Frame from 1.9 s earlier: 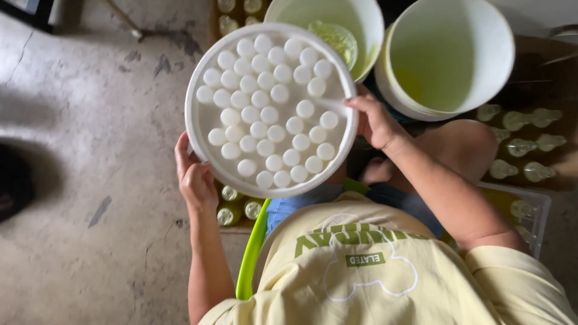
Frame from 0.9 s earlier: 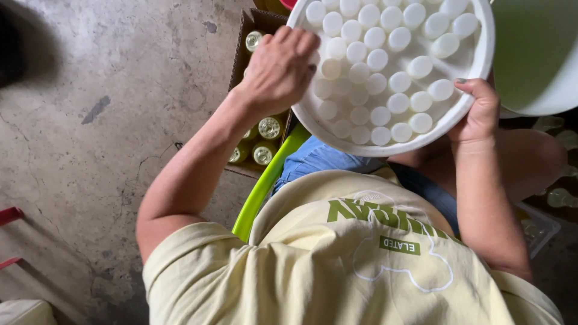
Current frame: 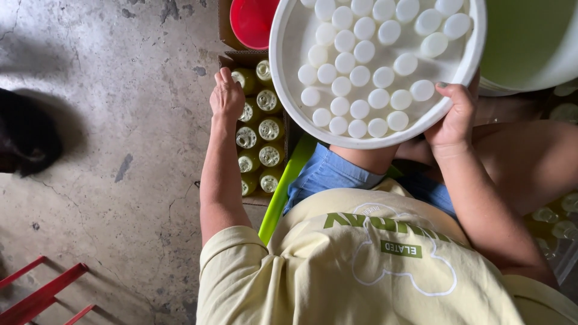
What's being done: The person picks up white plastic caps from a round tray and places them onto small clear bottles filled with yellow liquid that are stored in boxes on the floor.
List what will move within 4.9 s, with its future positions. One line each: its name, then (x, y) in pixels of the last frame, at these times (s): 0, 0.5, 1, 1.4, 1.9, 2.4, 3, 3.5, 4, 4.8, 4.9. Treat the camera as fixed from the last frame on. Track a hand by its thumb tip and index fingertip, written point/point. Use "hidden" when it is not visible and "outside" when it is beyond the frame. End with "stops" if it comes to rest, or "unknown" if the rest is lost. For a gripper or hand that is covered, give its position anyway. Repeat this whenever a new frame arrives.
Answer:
round white plastic tray: (377, 47) (375, 49) (371, 51) (368, 49) (366, 47) (366, 48) (366, 48) (367, 48) (368, 50) (366, 47) (364, 47)
white plastic cap: (227, 88) (231, 84) (234, 81) (236, 73) (234, 75) (231, 80) stops
white plastic cap: (308, 75) (308, 75) (308, 75) (308, 75) (308, 75) (308, 75) (308, 75) (259, 100) (233, 113) stops
left hand: (234, 82)/(230, 77) (232, 86)/(231, 78) (239, 81)/(226, 72) (243, 78)/(231, 74) (236, 80)/(226, 73) (235, 86)/(225, 72) (224, 69)/(209, 46) (299, 77)/(293, 70) (235, 120)/(229, 112) (245, 111)/(221, 90) (246, 100)/(226, 74)
right hand: (443, 87)/(456, 55) (442, 86)/(453, 58) (439, 72)/(453, 54) (433, 86)/(462, 47) (434, 83)/(459, 50) (436, 72)/(452, 49) (431, 81)/(454, 49) (432, 87)/(451, 54) (431, 78)/(450, 52) stops

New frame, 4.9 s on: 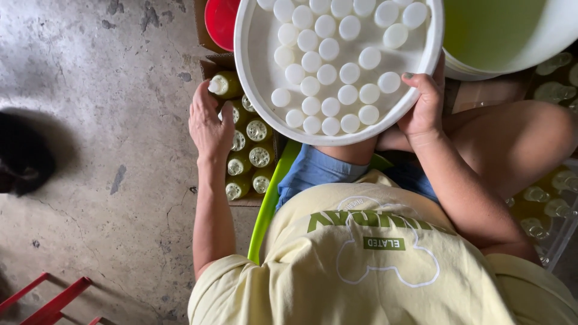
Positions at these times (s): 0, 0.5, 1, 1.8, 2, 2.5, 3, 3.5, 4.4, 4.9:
round white plastic tray: (339, 43) (341, 43) (341, 41) (343, 41) (343, 42) (337, 41) (338, 44) (336, 46) (344, 59) (344, 60)
white plastic cap: (281, 97) (288, 96) (222, 143) (229, 142) (230, 142) (230, 142) hidden hidden (226, 143) (226, 143)
white plastic cap: (284, 56) (284, 56) (284, 56) (284, 56) (284, 56) (284, 56) (284, 56) (274, 73) (229, 169) (229, 167)
left hand: (227, 105)/(205, 81) (282, 97)/(285, 87) (220, 145)/(219, 142) (234, 145)/(226, 140) (232, 146)/(228, 142) (238, 148)/(219, 126) (255, 85)/(271, 59) (263, 87)/(265, 66) (236, 171)/(228, 170) (238, 168)/(229, 166)
right hand: (404, 68)/(425, 37) (411, 77)/(424, 42) (409, 76)/(416, 46) (411, 76)/(415, 47) (412, 77)/(421, 45) (405, 77)/(419, 40) (406, 77)/(419, 42) (404, 78)/(423, 36) (411, 74)/(418, 42) (411, 75)/(417, 44)

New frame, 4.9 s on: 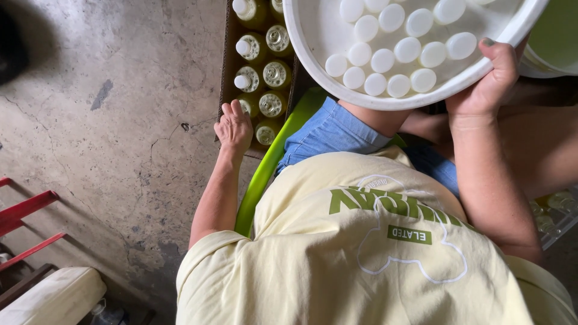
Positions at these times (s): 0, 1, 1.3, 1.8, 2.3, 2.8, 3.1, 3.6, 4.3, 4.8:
round white plastic tray: (415, 9) outside outside (404, 12) (411, 16) (413, 17) (413, 15) outside outside outside
white plastic cap: (351, 9) (351, 9) (351, 9) (294, 38) (227, 138) (228, 135) (228, 135) (228, 133) (229, 138) hidden
left hand: (246, 112)/(238, 107) (239, 101)/(225, 90) (307, 50)/(306, 13) (297, 54)/(291, 25) (229, 143)/(224, 135) (234, 141)/(227, 134) (233, 143)/(228, 133) (236, 139)/(226, 123) (232, 135)/(213, 122) (344, 9)/outside

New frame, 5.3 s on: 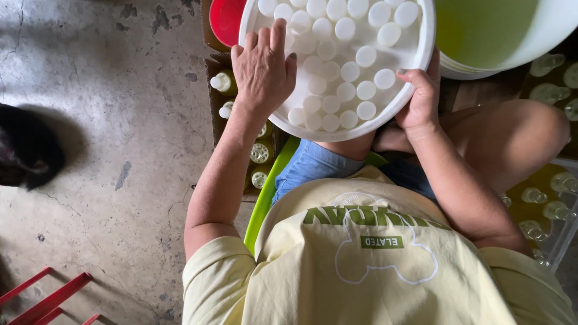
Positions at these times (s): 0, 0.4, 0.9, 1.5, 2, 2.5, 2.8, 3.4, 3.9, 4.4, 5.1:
round white plastic tray: (337, 45) (343, 37) (355, 19) (360, 12) (356, 14) (354, 17) (352, 18) (351, 16) stops
white plastic cap: (288, 38) (294, 52) (225, 67) (245, 65) (250, 63) (252, 64) (251, 64) (252, 63) (245, 66) stops
white plastic cap: (296, 116) (296, 116) (296, 116) (296, 116) (296, 116) (296, 116) (296, 116) (296, 116) (296, 116) (299, 86) (226, 76)
left hand: (291, 57)/(279, 24) (289, 62)/(284, 43) (222, 76)/(220, 67) (245, 68)/(241, 63) (250, 68)/(246, 63) (252, 70)/(247, 66) (251, 67)/(247, 66) (254, 62)/(248, 65) (243, 80)/(237, 73) (296, 94)/(292, 76) (225, 81)/(234, 69)
right hand: (402, 73)/(418, 36) (407, 68)/(423, 35) (413, 58)/(432, 27) (420, 60)/(434, 28) (417, 61)/(433, 25) (416, 62)/(430, 27) (415, 61)/(428, 24) (413, 60)/(429, 25) (408, 47)/(429, 23) (409, 63)/(430, 22) (408, 62)/(427, 20)

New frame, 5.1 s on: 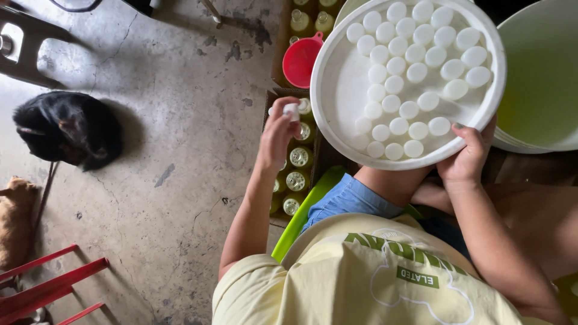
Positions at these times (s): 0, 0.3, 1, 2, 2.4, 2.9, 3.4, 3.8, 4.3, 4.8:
round white plastic tray: (407, 79) (408, 76) (409, 84) (402, 84) (400, 85) (395, 91) (395, 95) (396, 95) (395, 98) (396, 91)
white plastic cap: (291, 111) (273, 128) (298, 131) stops
white plastic cap: (363, 125) (363, 125) (363, 125) (363, 125) (363, 125) (347, 122) (288, 151) (296, 157) stops
left hand: (292, 115)/(300, 107) (268, 127)/(278, 122) (299, 135)/(295, 127) (305, 135)/(292, 117) (304, 124)/(312, 109) (335, 123)/(340, 115) (290, 153)/(287, 147) (299, 160)/(295, 153) stops
right hand: (458, 127)/(480, 95) (457, 127)/(482, 96) (461, 129)/(478, 103) (456, 128)/(473, 102) stops

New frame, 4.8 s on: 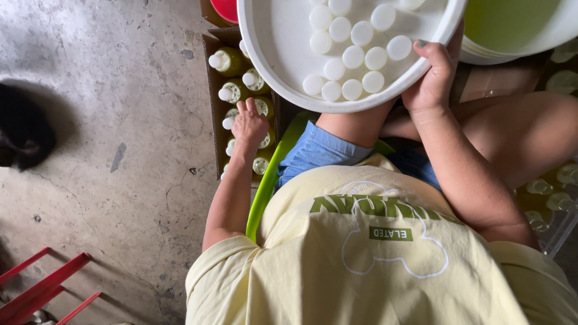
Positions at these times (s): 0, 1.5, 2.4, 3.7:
round white plastic tray: (351, 7) (345, 31) (348, 39) (343, 25)
white plastic cap: (313, 85) (234, 120) (255, 137) (256, 136)
left hand: (256, 116)/(253, 107) (238, 123)/(233, 115) (257, 141)/(253, 133) (260, 146)/(255, 127)
right hand: (422, 47)/(439, 11) (419, 43)/(434, 25) (421, 44)/(434, 29) (417, 43)/(432, 17)

